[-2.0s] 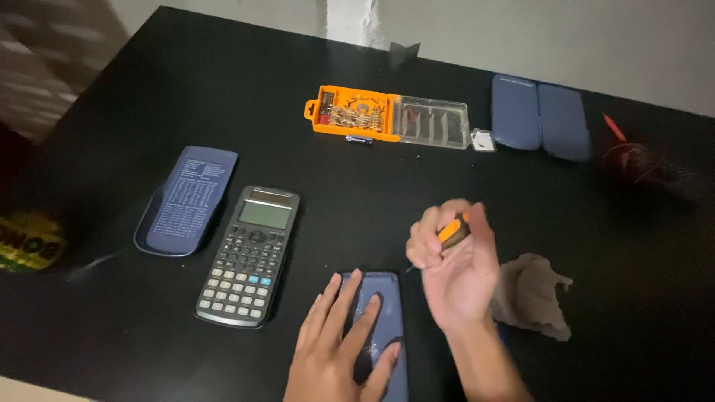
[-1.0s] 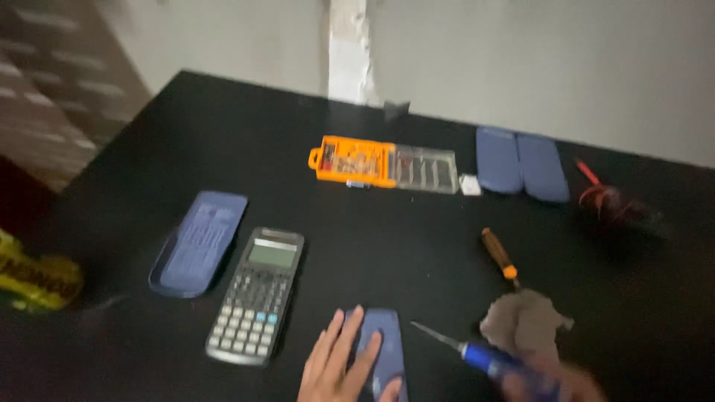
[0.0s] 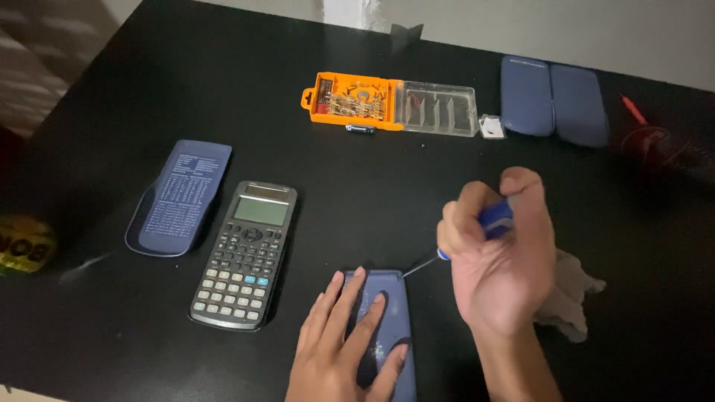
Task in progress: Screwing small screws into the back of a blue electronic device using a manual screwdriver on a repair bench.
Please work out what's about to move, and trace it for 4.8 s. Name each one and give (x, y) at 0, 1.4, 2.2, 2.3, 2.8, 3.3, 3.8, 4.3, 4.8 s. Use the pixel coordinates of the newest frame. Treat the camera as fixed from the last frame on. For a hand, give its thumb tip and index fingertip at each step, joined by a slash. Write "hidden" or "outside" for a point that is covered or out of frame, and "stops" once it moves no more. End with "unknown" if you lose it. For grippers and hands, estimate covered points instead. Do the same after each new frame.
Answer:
blue and grey screwdriver: (475, 232) (409, 345) (452, 305) (448, 304) (477, 241) (478, 253) (472, 260) (467, 262) (436, 261)
blue calculator with scuffed back: (382, 338) (351, 320) (383, 349) (383, 350) (391, 348) (385, 339) stops
left hand: (403, 346)/(385, 299) (384, 316)/(385, 269) (409, 304)/(419, 271) (417, 301)/(420, 268) (407, 306)/(381, 261) (406, 305)/(382, 268) stops
right hand: (521, 198)/(494, 202) (394, 213)/(391, 256) (507, 266)/(500, 237) (516, 266)/(500, 264) (567, 205)/(519, 190) (610, 207)/(547, 249) (597, 209)/(543, 259) (592, 214)/(541, 264) (462, 224)/(442, 236)

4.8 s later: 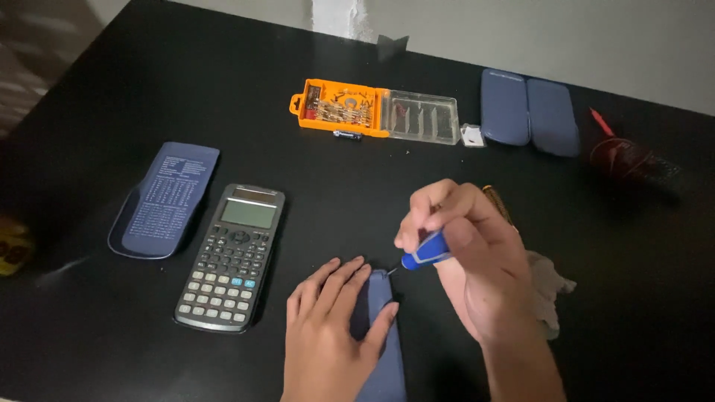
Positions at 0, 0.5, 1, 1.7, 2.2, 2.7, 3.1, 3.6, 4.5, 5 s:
blue and grey screwdriver: (419, 256) (405, 240) (418, 245) (432, 236) (435, 232) (440, 237) (425, 238) (438, 235) (497, 248) (476, 226)
right hand: (443, 224)/(425, 234) (409, 219)/(420, 225) (461, 213)/(417, 219) (469, 214)/(424, 220) (478, 208)/(426, 219) (500, 201)/(423, 227) (449, 224)/(418, 214) (484, 211)/(431, 226) (522, 191)/(486, 244) (484, 206)/(468, 240)

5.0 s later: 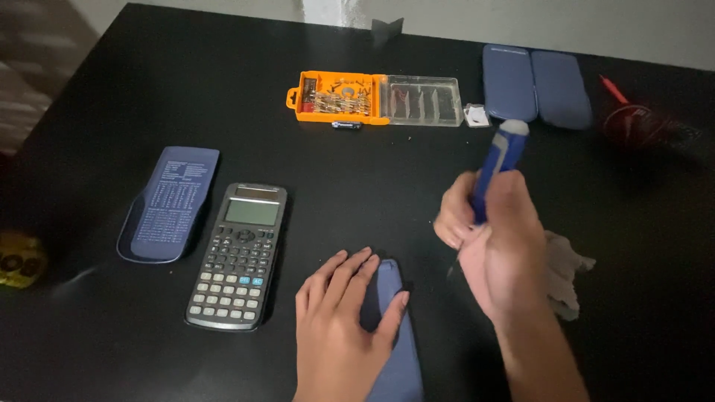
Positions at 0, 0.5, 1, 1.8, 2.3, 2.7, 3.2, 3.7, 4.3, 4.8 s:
blue and grey screwdriver: (480, 204) (459, 204) (449, 210) (454, 208) (458, 207) (421, 216) (370, 236) (364, 246) (410, 236) (432, 215)
blue calculator with scuffed back: (384, 329) (382, 329) (382, 328) (378, 349) (389, 343) (398, 336) (381, 326) (350, 343) (340, 336) (341, 333)
left hand: (402, 294)/(377, 259) (401, 294)/(376, 259) (401, 293)/(377, 259) (449, 221)/(509, 191) (474, 222)/(499, 189) (439, 235)/(432, 160) (476, 389)/(438, 322) (409, 393)/(408, 359) outside/(393, 375) outside/(393, 375)
right hand: (487, 182)/(474, 221) (490, 184)/(448, 200) (476, 189)/(439, 205) (443, 216)/(422, 185) (416, 247)/(421, 221) (390, 251)/(385, 228) (368, 257)/(369, 231) (341, 229)/(374, 246) (413, 242)/(449, 227) (450, 222)/(443, 205)

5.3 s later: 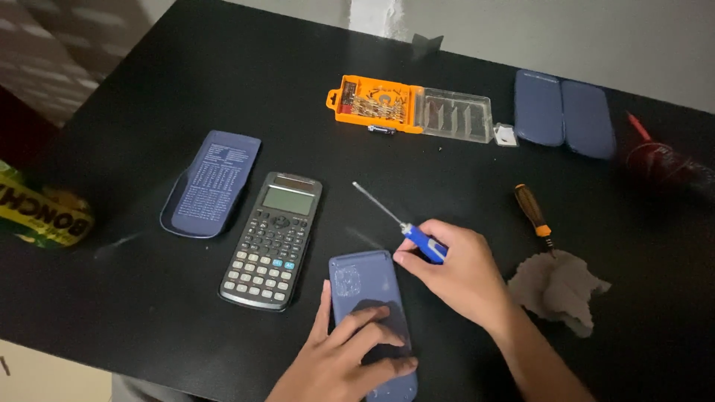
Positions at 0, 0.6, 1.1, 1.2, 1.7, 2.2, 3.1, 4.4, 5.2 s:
blue and grey screwdriver: (413, 234) (429, 243) (490, 303) (487, 303) (478, 299) (445, 291) (435, 287) (423, 285) (433, 275)
blue calculator with scuffed back: (372, 319) (378, 312) (377, 310) (376, 311) (373, 311) (372, 316) (368, 319) (362, 331) (362, 331)
left hand: outside/(415, 367) (402, 393)/(409, 346) (414, 386)/(382, 295) (411, 388)/(382, 296) (411, 388)/(379, 294) (411, 391)/(379, 298) (410, 396)/(376, 302) (427, 311)/(441, 292) (421, 298)/(439, 281)
right hand: (398, 256)/(403, 258) (415, 257)/(410, 248) (495, 329)/(481, 295) (494, 322)/(480, 292) (487, 323)/(468, 295) (433, 315)/(419, 277) (475, 289)/(450, 312) (424, 316)/(427, 269) (440, 290)/(440, 262)

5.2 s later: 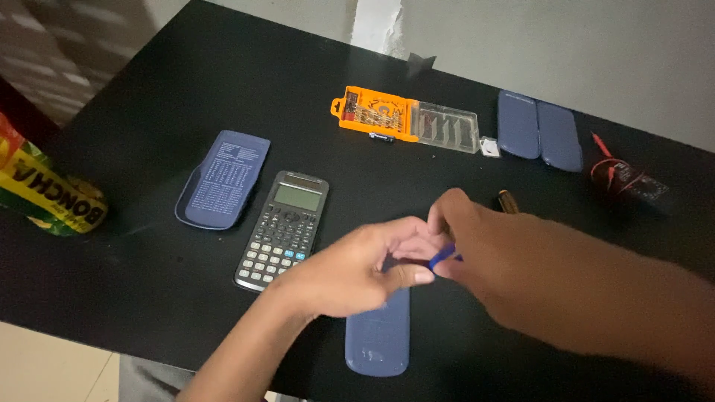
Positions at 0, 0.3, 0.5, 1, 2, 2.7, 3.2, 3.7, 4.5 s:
blue and grey screwdriver: (440, 258) (437, 253) (439, 268) (427, 272) (434, 265) (434, 263) (418, 247) (491, 219) (492, 240)
left hand: (431, 276)/(447, 261) (443, 297)/(429, 249) (443, 288)/(451, 243) (443, 310)/(448, 214) (430, 280)/(453, 231) (409, 353)/(352, 269) (393, 340)/(344, 269) stops
right hand: (445, 272)/(444, 249) (428, 264)/(455, 254) (475, 286)/(453, 251) (476, 288)/(441, 270) (507, 272)/(454, 272) (477, 269)/(445, 270) (441, 266)/(418, 247) (511, 233)/(506, 214) (513, 263)/(483, 248)

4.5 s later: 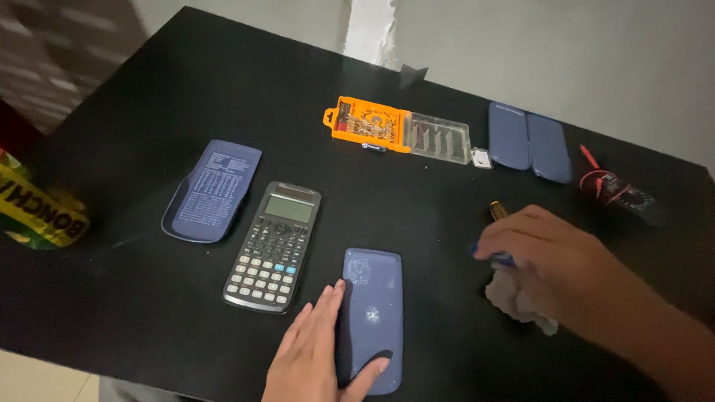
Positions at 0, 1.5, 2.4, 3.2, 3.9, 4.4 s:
blue and grey screwdriver: (486, 252) (439, 264) (401, 274) (390, 262) (376, 282) (373, 285)
right hand: (507, 276)/(477, 261) (464, 278)/(470, 223) (414, 290)/(416, 243) (387, 269)/(408, 225) (417, 295)/(381, 288) (432, 298)/(376, 308)

